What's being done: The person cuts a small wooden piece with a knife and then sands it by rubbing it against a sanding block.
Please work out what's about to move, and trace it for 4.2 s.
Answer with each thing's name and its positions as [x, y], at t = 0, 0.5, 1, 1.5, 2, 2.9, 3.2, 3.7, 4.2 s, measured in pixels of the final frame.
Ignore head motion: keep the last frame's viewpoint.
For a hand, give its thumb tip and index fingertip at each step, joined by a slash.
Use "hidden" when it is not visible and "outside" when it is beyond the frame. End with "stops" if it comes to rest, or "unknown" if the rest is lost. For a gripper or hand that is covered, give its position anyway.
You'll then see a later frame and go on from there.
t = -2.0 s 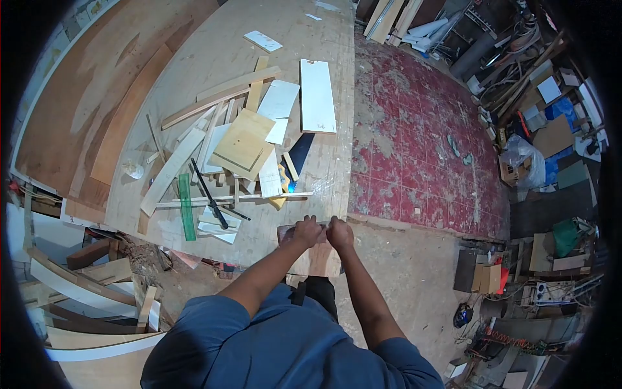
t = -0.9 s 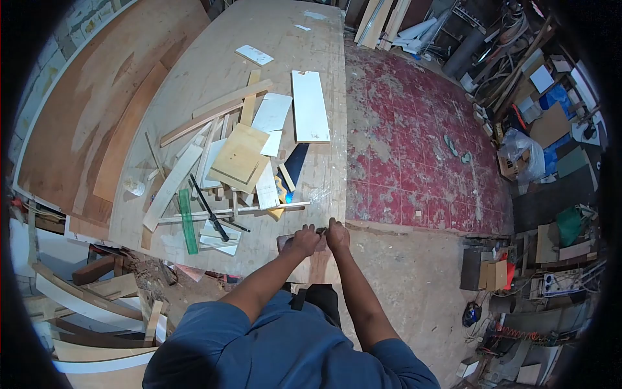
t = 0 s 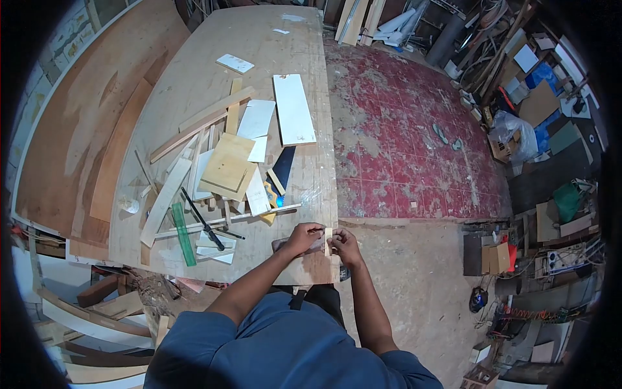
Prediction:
left hand: [321, 233]/[324, 228] [322, 231]/[324, 227] [321, 231]/[322, 226] [321, 232]/[321, 230] [321, 235]/[320, 232] [314, 239]/[315, 226] [324, 247]/[323, 237] [304, 253]/[310, 240] [300, 249]/[309, 239]
right hand: [329, 239]/[330, 235] [327, 238]/[330, 234] [327, 238]/[329, 232] [327, 239]/[329, 234] [325, 243]/[327, 237] [334, 232]/[341, 226] [329, 233]/[336, 225] [332, 240]/[337, 233] [326, 237]/[328, 232]

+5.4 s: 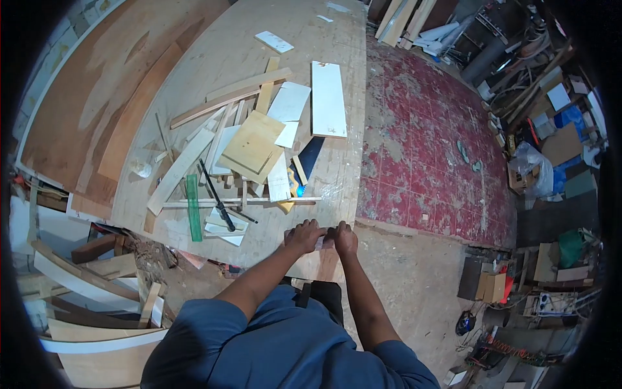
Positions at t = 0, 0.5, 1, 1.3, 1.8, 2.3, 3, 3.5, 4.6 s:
small light wooden strip: [330, 232] [333, 232] [334, 235] [338, 236] [338, 236] [335, 238] [342, 232] stops
left hand: [314, 241]/[323, 233] [314, 243]/[324, 233] [316, 242]/[324, 233] [316, 240]/[323, 232] [317, 238]/[324, 232] [316, 240]/[323, 235] [319, 242]/[325, 234] [338, 231]/[342, 224] [342, 234]/[347, 228]
right hand: [338, 230]/[341, 227] [341, 231]/[343, 229] [340, 235]/[341, 232] [343, 236]/[345, 234] [343, 235]/[344, 233] [343, 239]/[342, 239] stops

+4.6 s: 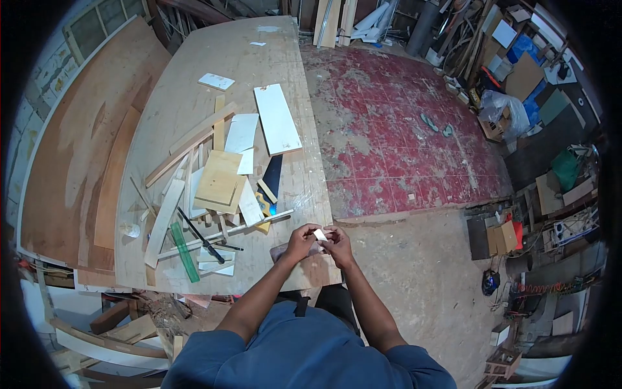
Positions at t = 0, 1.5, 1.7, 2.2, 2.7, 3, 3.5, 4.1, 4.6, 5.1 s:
left hand: [316, 235]/[320, 228] [303, 250]/[310, 243] [302, 249]/[309, 244] [301, 249]/[308, 243] [303, 246]/[308, 242] [302, 249]/[308, 243] [301, 249]/[309, 242] [302, 249]/[308, 242] [302, 248]/[308, 242] [312, 241]/[313, 233]

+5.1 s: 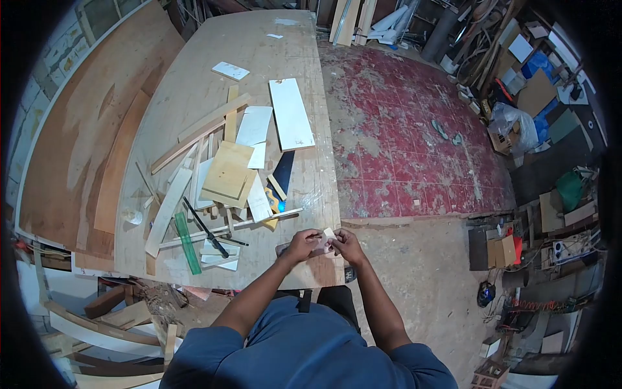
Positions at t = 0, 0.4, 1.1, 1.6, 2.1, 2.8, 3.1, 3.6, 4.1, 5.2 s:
small light wooden strip: [330, 236] [329, 238] [325, 243] [324, 244] [321, 246] [313, 242] [317, 254] [317, 250] [316, 247] [328, 245]
left hand: [320, 242]/[322, 234] [324, 236]/[325, 229] [302, 253]/[306, 242] [300, 252]/[306, 243] [301, 251]/[305, 244] [303, 249]/[305, 246] [303, 249]/[304, 245] [309, 251]/[306, 243] [305, 249]/[305, 242] [308, 245]/[311, 238]
right hand: [330, 240]/[329, 237] [327, 240]/[327, 237] [324, 246]/[326, 238] [322, 243]/[326, 241] [320, 246]/[323, 243] [316, 245]/[318, 239] [323, 256]/[323, 252] [323, 256]/[322, 250] [322, 251]/[323, 245] [328, 248]/[327, 245]

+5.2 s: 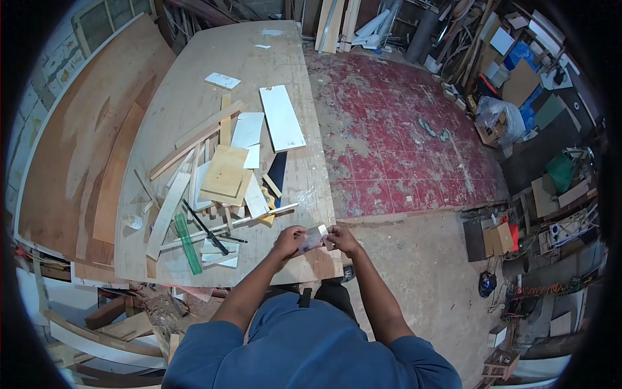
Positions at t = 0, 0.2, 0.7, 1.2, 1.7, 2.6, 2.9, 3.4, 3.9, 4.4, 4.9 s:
small light wooden strip: [324, 234] [322, 237] [315, 241] [315, 239] [314, 246] [315, 237] [317, 210] [315, 231] [323, 234] [321, 233] [271, 254]
left hand: [305, 236]/[307, 229] [310, 231]/[313, 227] [311, 231]/[311, 230] [312, 242]/[311, 235] [310, 248]/[310, 242] [295, 245]/[298, 237] [296, 249]/[298, 237] [296, 245]/[299, 236] [297, 251]/[299, 235] [296, 251]/[298, 236] [258, 245]/[257, 243]
right hand: [324, 237]/[323, 234] [322, 238]/[322, 237] [315, 240]/[315, 239] [317, 241]/[317, 238] [318, 243]/[314, 240] [317, 233]/[321, 232] [318, 204]/[318, 205] [318, 230]/[319, 227] [327, 224]/[324, 225] [322, 231]/[325, 230] [274, 250]/[271, 248]

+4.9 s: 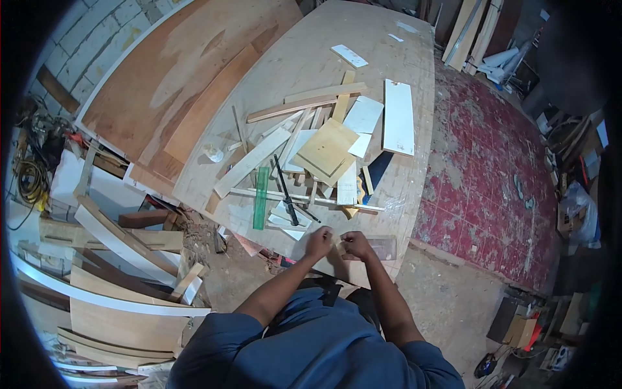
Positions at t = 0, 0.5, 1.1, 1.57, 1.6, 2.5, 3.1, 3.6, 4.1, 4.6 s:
small light wooden strip: [337, 244] [320, 240] stops
second small light wooden strip: hidden hidden [305, 201] [358, 230] [363, 233] [387, 253] [384, 259] [386, 246] [391, 236] [391, 236]
left hand: [331, 232]/[331, 229] [299, 217]/[302, 213] [302, 205]/[302, 206] [353, 234]/[354, 231] [358, 236]/[359, 234] [369, 254]/[376, 240] stops
right hand: [343, 243]/[341, 239] [330, 239]/[330, 233] [356, 247]/[357, 243] [370, 241]/[370, 236] [371, 240]/[371, 234] [388, 249]/[391, 250] [388, 252]/[389, 253] [392, 241]/[393, 242] [394, 231]/[396, 232] [397, 232]/[398, 233]

